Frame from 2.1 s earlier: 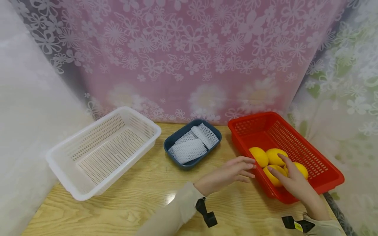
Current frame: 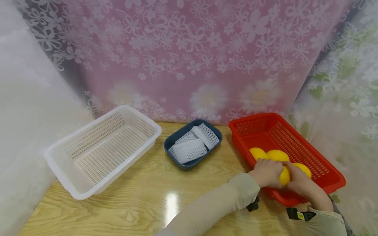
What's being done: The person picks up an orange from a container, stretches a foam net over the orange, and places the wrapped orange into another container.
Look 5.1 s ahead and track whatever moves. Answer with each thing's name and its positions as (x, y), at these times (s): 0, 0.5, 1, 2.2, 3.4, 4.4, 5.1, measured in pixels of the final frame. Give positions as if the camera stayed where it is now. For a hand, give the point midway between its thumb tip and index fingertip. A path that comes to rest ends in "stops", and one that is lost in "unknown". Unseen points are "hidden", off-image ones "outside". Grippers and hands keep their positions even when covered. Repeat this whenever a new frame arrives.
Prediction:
yellow orange: (282, 176) (292, 172) (286, 167) (208, 171) (197, 189) stops
left hand: (285, 179) (292, 174) (283, 168) (213, 172) (204, 188) stops
right hand: (283, 174) (293, 173) (288, 167) (214, 170) (201, 187) (214, 167) (198, 148)

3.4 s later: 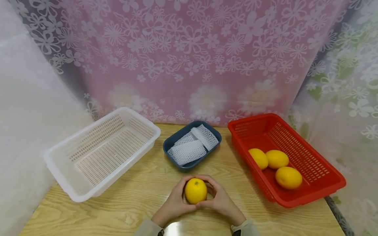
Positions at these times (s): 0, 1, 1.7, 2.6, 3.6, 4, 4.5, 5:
white foam net sleeve: (188, 152) (188, 152) (188, 152) (185, 153) (185, 154) (184, 151) (187, 152) (195, 165)
right hand: (200, 188) (212, 168) (197, 149) (193, 152) (195, 151) (195, 146) (198, 147) (206, 161)

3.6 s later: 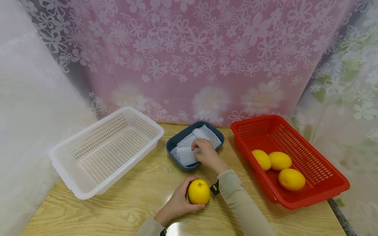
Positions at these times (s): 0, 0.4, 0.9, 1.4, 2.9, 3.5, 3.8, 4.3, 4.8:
white foam net sleeve: (188, 154) (187, 151) (191, 152) (199, 165) (198, 212) (212, 208) (213, 208) (210, 203) (208, 207)
left hand: (206, 190) (206, 191) (206, 191) (207, 191) (201, 192) (208, 195) (209, 192) (199, 190) (194, 194)
right hand: (198, 151) (198, 146) (202, 147) (209, 160) (203, 191) (204, 181) (206, 181) (212, 179) (216, 185)

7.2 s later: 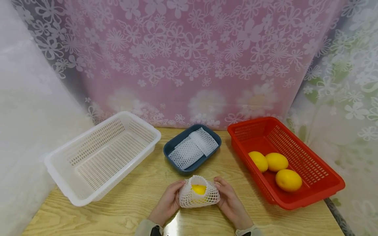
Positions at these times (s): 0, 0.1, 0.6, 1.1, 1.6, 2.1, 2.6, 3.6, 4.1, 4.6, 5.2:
left hand: (191, 181) (191, 181) (190, 182) (194, 185) (193, 187) (191, 185) (199, 186) (208, 196) (206, 194) (203, 192) (205, 194)
right hand: (219, 182) (219, 183) (217, 181) (217, 181) (211, 183) (211, 183) (211, 183) (211, 187) (209, 188) stops

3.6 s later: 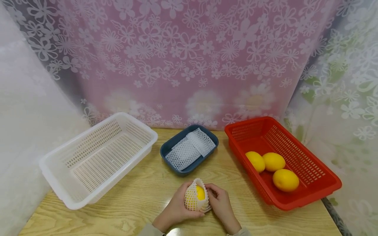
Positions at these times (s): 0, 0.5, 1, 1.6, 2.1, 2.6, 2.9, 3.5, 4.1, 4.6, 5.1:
yellow orange: (196, 197) (194, 197) (192, 194) (194, 196) (190, 192) (192, 193) (193, 193) (193, 195) (193, 194) (191, 192) (190, 191)
white foam net sleeve: (197, 197) (195, 196) (192, 194) (194, 196) (190, 193) (192, 194) (193, 194) (193, 195) (193, 195) (191, 193) (190, 191)
left hand: (205, 197) (203, 195) (199, 193) (202, 195) (198, 192) (200, 193) (200, 193) (201, 192) (202, 193) (199, 190) (197, 190)

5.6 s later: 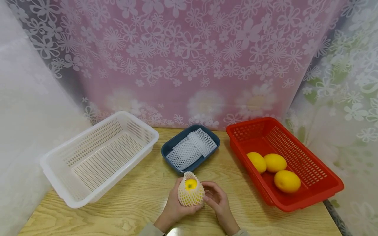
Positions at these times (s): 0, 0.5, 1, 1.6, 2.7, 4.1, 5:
yellow orange: (191, 191) (191, 192) (193, 192) (193, 192) (196, 196) (198, 189) (197, 193)
white foam net sleeve: (191, 191) (191, 192) (193, 192) (193, 193) (196, 196) (199, 189) (197, 193)
right hand: (207, 188) (206, 189) (205, 189) (206, 189) (204, 191) (212, 183) (208, 185)

